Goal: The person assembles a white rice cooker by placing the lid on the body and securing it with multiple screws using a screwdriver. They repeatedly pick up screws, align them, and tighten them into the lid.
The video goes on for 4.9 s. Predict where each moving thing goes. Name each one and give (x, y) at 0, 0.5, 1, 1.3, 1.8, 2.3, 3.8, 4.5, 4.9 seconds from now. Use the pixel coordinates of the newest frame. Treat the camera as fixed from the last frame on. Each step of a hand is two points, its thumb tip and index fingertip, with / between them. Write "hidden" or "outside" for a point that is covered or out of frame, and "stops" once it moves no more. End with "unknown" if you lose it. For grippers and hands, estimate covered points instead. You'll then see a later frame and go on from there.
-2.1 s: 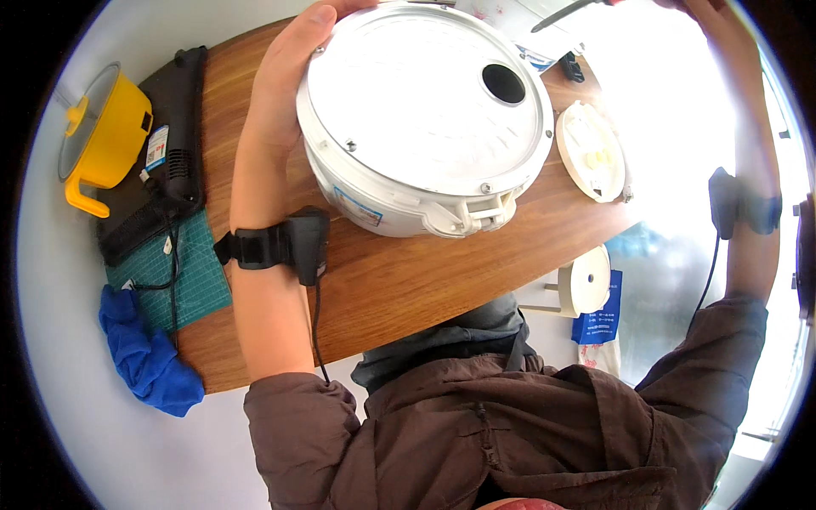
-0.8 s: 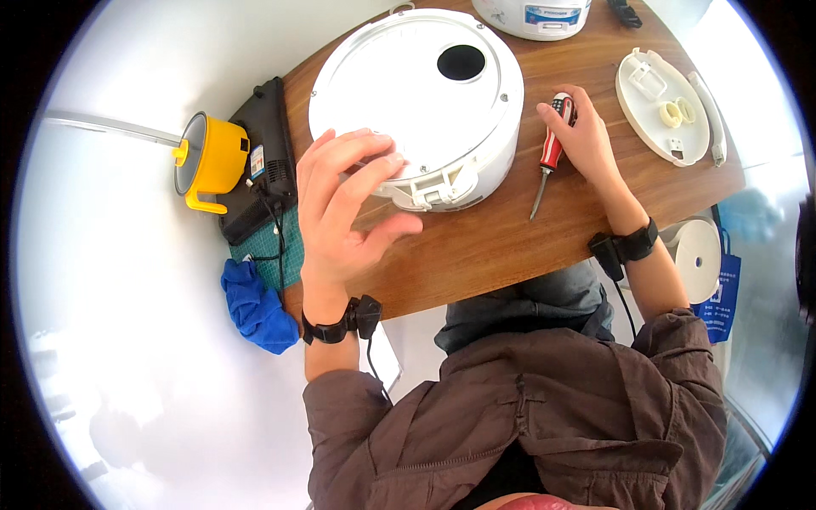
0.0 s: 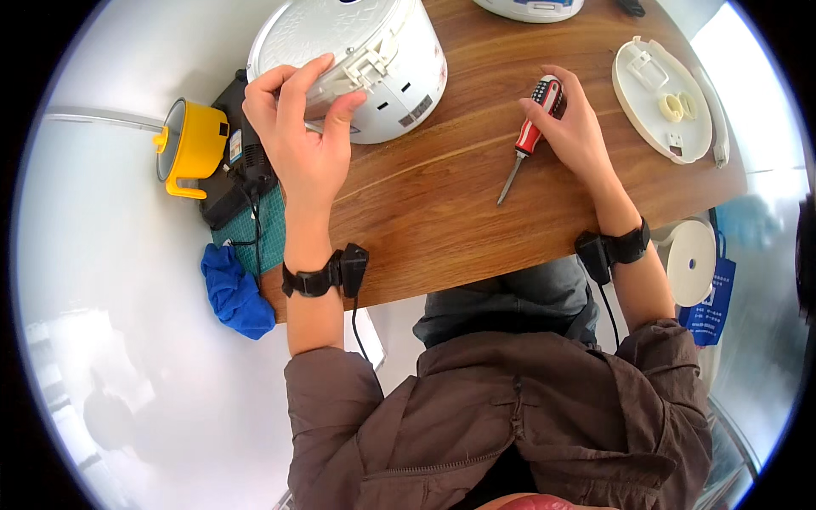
stars-and-stripes screwdriver: (529, 133) (536, 141) (506, 140) stops
cream plastic lid cover: (662, 101) (662, 101) (662, 101) (662, 101) (659, 102) (622, 94) (652, 116) stops
left hand: (370, 96)/(333, 63) (344, 100)/(304, 55) (340, 112)/(283, 80) stops
right hand: (522, 101)/(546, 74) (516, 110)/(541, 81) (536, 95)/(551, 78) (612, 102)/(621, 88) (643, 148)/(642, 136) (619, 169)/(609, 154) (621, 159)/(624, 146) (624, 164)/(628, 151) (628, 157)/(629, 155)

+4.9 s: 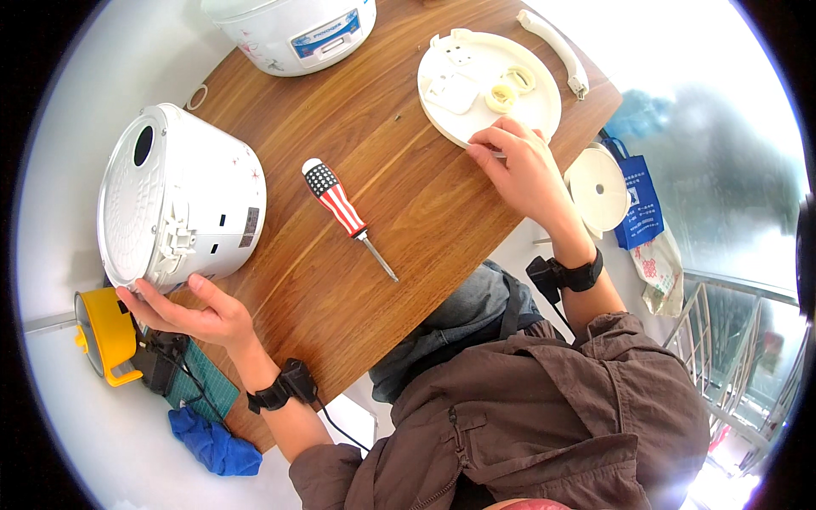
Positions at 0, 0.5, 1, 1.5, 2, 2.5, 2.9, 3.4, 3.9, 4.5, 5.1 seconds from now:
white rice cooker with metal inner lid: (184, 198) (184, 198) (184, 198) (184, 198) (184, 198) (184, 198) (184, 198) (185, 199) (166, 219) (164, 218) (141, 231)
stars-and-stripes screwdriver: (345, 213) (345, 213) (345, 213) (345, 213) (345, 213) (345, 213) (345, 213) (345, 213) (345, 213) (345, 213) (281, 114)
cream plastic lid cover: (490, 92) (490, 92) (489, 92) (492, 85) (508, 67) (508, 57) (483, 98) (469, 94) stops
right hand: (479, 150)/(479, 145) (480, 142)/(480, 144) (479, 158)/(476, 145) (492, 145)/(489, 136) (536, 116)/(539, 102) (536, 117)/(536, 104) (496, 166)/(493, 158) (548, 141)/(544, 125) (499, 165)/(490, 150) (364, 194)/(346, 144) (309, 92)/(276, 24)

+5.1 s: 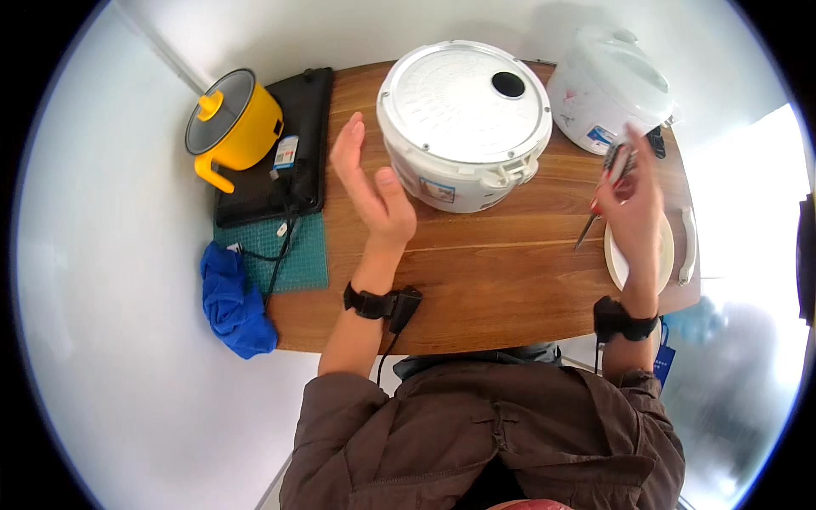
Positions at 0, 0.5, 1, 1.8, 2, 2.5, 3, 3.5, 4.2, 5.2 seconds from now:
stars-and-stripes screwdriver: (608, 187) (630, 58) (606, 59) (589, 60) (596, 55) (577, 88) (576, 89) (574, 94) (570, 97) (568, 103)
left hand: (388, 166)/(365, 121) (403, 116)/(421, 98) (403, 132)/(423, 126) (403, 130)/(424, 133) stops

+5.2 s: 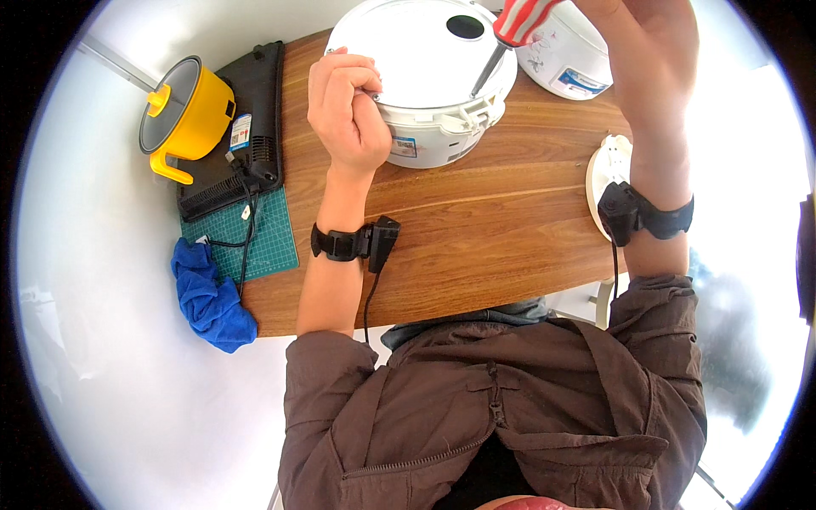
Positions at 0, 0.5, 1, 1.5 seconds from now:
stars-and-stripes screwdriver: (523, 17) (511, 18) (523, 13) (563, 28)
left hand: (354, 83)/(375, 82) (447, 99)/(453, 88) stops

